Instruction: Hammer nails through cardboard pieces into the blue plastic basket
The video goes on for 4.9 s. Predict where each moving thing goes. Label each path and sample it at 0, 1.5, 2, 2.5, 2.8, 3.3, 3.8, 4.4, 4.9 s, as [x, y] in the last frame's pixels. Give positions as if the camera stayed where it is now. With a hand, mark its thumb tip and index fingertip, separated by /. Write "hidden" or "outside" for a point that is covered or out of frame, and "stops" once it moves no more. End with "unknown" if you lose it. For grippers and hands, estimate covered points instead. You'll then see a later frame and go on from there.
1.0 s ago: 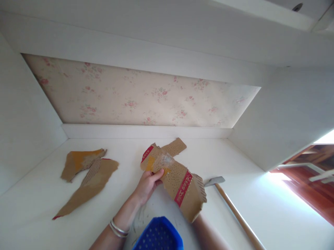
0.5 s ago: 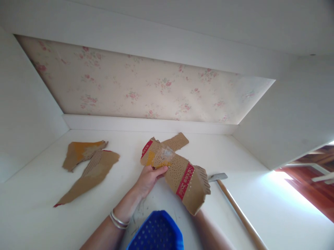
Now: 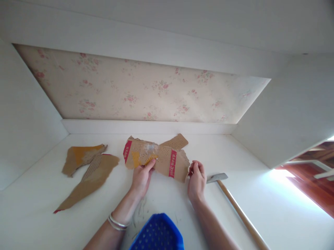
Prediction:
perforated cardboard piece with red stripes: [157, 158] [147, 158] [174, 180] [176, 185] [177, 186] [177, 188] [177, 188] [176, 183] [177, 188]
thin metal nail: [191, 164] [177, 168] hidden hidden hidden hidden hidden hidden hidden
left hand: [156, 160]/[155, 155] [140, 155]/[139, 151] [166, 165]/[169, 164] [168, 168]/[172, 166] [170, 170]/[172, 166] [171, 171]/[172, 167] [170, 170]/[171, 165] [168, 167]/[170, 167] [172, 171]/[169, 179]
right hand: [196, 164]/[191, 161] [179, 170]/[174, 170] [172, 172]/[174, 161] unknown

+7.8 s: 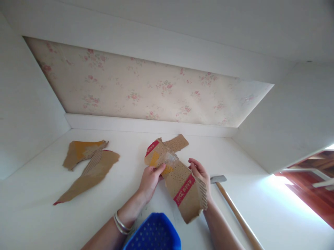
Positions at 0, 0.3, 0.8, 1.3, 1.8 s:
perforated cardboard piece with red stripes: [175, 176] [172, 174] [176, 184] [175, 182] [158, 156]
thin metal nail: hidden hidden [174, 170] [187, 169] [192, 161]
left hand: [167, 165]/[169, 163] [164, 162]/[163, 164] [174, 173]/[171, 178] [170, 171]/[165, 180] [152, 159]/[149, 160]

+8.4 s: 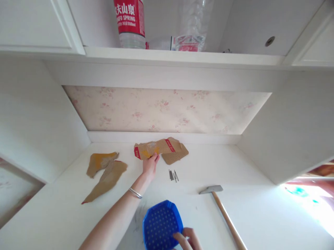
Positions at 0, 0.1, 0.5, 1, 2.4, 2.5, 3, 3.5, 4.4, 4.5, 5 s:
long tapered brown cardboard piece: [108, 179] [108, 179] [115, 167] [110, 183] [174, 220] [173, 218] [167, 199] [165, 201] [158, 205] [158, 205] [155, 206]
left hand: [155, 151]/[154, 149] [154, 150]/[155, 149] [128, 173]/[125, 170] [115, 188]/[111, 181] [150, 208]/[157, 212] [150, 210]/[158, 213] [164, 219]/[173, 214] [175, 229]/[181, 215] [158, 226]/[170, 216] [158, 226]/[170, 216] [162, 225]/[167, 217]

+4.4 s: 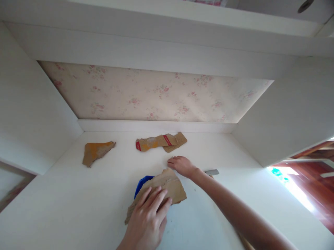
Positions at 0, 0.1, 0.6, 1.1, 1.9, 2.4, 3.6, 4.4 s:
long tapered brown cardboard piece: [161, 190] [160, 190] [157, 190] [154, 189] [156, 187] [163, 192] [165, 194] [159, 194]
wooden-handled hammer: [212, 174] [212, 174] [212, 174] [212, 174] [212, 174] [212, 174] [227, 206] [191, 210]
thin metal nail: hidden hidden [174, 175] [166, 186] stops
thin metal nail: hidden hidden [177, 163] [200, 172] stops
left hand: [163, 209]/[174, 199] [163, 209]/[174, 199] [167, 207]/[171, 200] [164, 199]/[165, 185] [165, 189]/[169, 183] [166, 187]/[167, 186] [166, 188]/[167, 189] [164, 188]/[168, 190]
right hand: [170, 169]/[170, 168] [170, 168]/[170, 168] [178, 170]/[176, 169] [172, 186]/[167, 187] [171, 188]/[163, 188] [191, 192]/[186, 186] [220, 198]/[219, 207] [190, 214]/[185, 223]

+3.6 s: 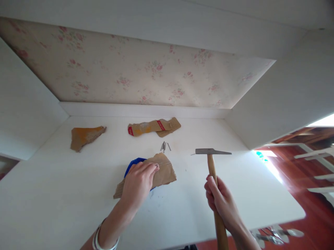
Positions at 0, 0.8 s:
wooden-handled hammer: [214, 182] [180, 187]
right hand: [208, 176]/[206, 183] [178, 190]/[173, 198]

